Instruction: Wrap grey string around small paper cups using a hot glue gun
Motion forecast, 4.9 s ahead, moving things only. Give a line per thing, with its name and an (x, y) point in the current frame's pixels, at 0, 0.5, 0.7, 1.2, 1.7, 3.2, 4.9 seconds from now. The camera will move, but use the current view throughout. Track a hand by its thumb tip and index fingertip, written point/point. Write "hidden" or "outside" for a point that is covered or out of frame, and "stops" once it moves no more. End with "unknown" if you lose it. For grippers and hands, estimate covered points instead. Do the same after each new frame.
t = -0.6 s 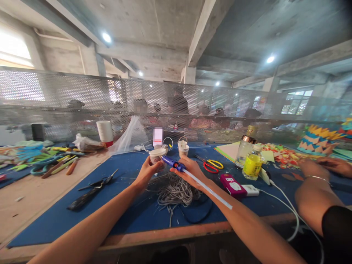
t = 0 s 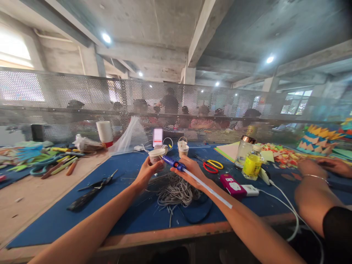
blue hot glue gun: (174, 164) (175, 163) (175, 163) (176, 162) (176, 162) (178, 160) (200, 152)
right hand: (171, 170)/(179, 170) (171, 169)/(179, 170) (172, 169)/(179, 169) (172, 168)/(179, 169) (173, 167)/(180, 169) (174, 166)/(182, 168) (200, 157)/(201, 152)

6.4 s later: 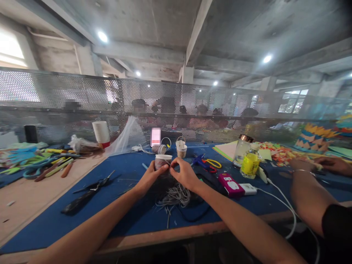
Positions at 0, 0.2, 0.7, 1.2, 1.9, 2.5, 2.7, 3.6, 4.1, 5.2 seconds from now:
right hand: (171, 168)/(171, 168) (170, 164)/(171, 166) (173, 160)/(174, 165) (174, 161)/(175, 165) (174, 161)/(174, 166) (174, 161)/(174, 166) (174, 161)/(174, 166) (172, 161)/(174, 166) (173, 161)/(174, 166) (170, 162)/(173, 168)

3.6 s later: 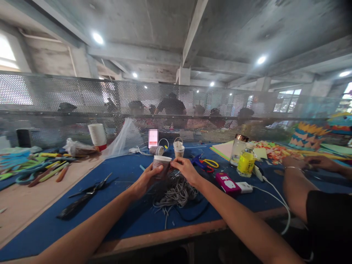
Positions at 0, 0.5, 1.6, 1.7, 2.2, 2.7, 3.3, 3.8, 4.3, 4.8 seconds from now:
left hand: (163, 166)/(168, 162) (163, 166)/(167, 163) (168, 166)/(165, 164) (168, 167)/(166, 165) (168, 167)/(166, 166) (168, 167)/(167, 166) (162, 162)/(163, 163) (162, 161)/(161, 161) stops
right hand: (169, 162)/(171, 167) (170, 162)/(172, 167) (167, 163)/(170, 169) (167, 163)/(170, 169) (167, 163)/(170, 169) (167, 163)/(169, 169) (166, 165)/(168, 168) (162, 175)/(166, 177) (194, 161)/(197, 156) (200, 162)/(202, 159)

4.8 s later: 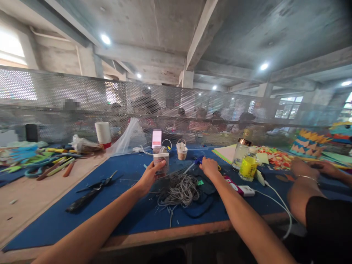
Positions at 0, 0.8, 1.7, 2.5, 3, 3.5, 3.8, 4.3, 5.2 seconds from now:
small paper cup wrapped in grey string: (161, 162) (156, 159) stops
blue hot glue gun: (200, 161) (200, 146) (181, 161) (181, 163) (181, 163) (181, 162) (182, 162) (183, 161) (185, 160)
left hand: (166, 161)/(165, 161) (159, 158)/(160, 157) stops
right hand: (203, 164)/(205, 162) (194, 149)/(195, 150) (174, 168)/(179, 170) (173, 169)/(178, 170) (173, 169)/(180, 170) (173, 168)/(180, 169) (174, 168)/(181, 169) (174, 168)/(181, 169) (175, 166)/(182, 168)

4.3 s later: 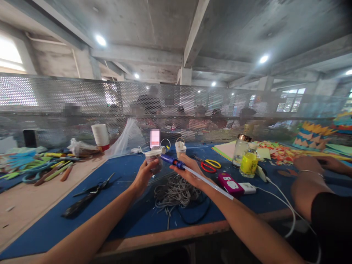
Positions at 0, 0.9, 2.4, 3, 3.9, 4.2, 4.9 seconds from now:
blue hot glue gun: (174, 162) (176, 160) (174, 162) (173, 163) (202, 148) (201, 154) (203, 160)
right hand: (171, 167)/(179, 169) (172, 165)/(179, 167) (172, 166)/(179, 168) (170, 168)/(177, 170) (202, 155)/(204, 151) (206, 162)/(205, 157) (177, 160)/(178, 159)

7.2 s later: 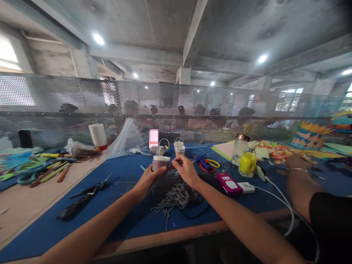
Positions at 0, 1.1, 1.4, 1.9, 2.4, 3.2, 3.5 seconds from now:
right hand: (173, 161)/(174, 164) (173, 162)/(174, 164) (173, 162)/(174, 164) (172, 162)/(173, 165) (172, 162)/(173, 165) (170, 162)/(171, 164) (167, 166)/(170, 164)

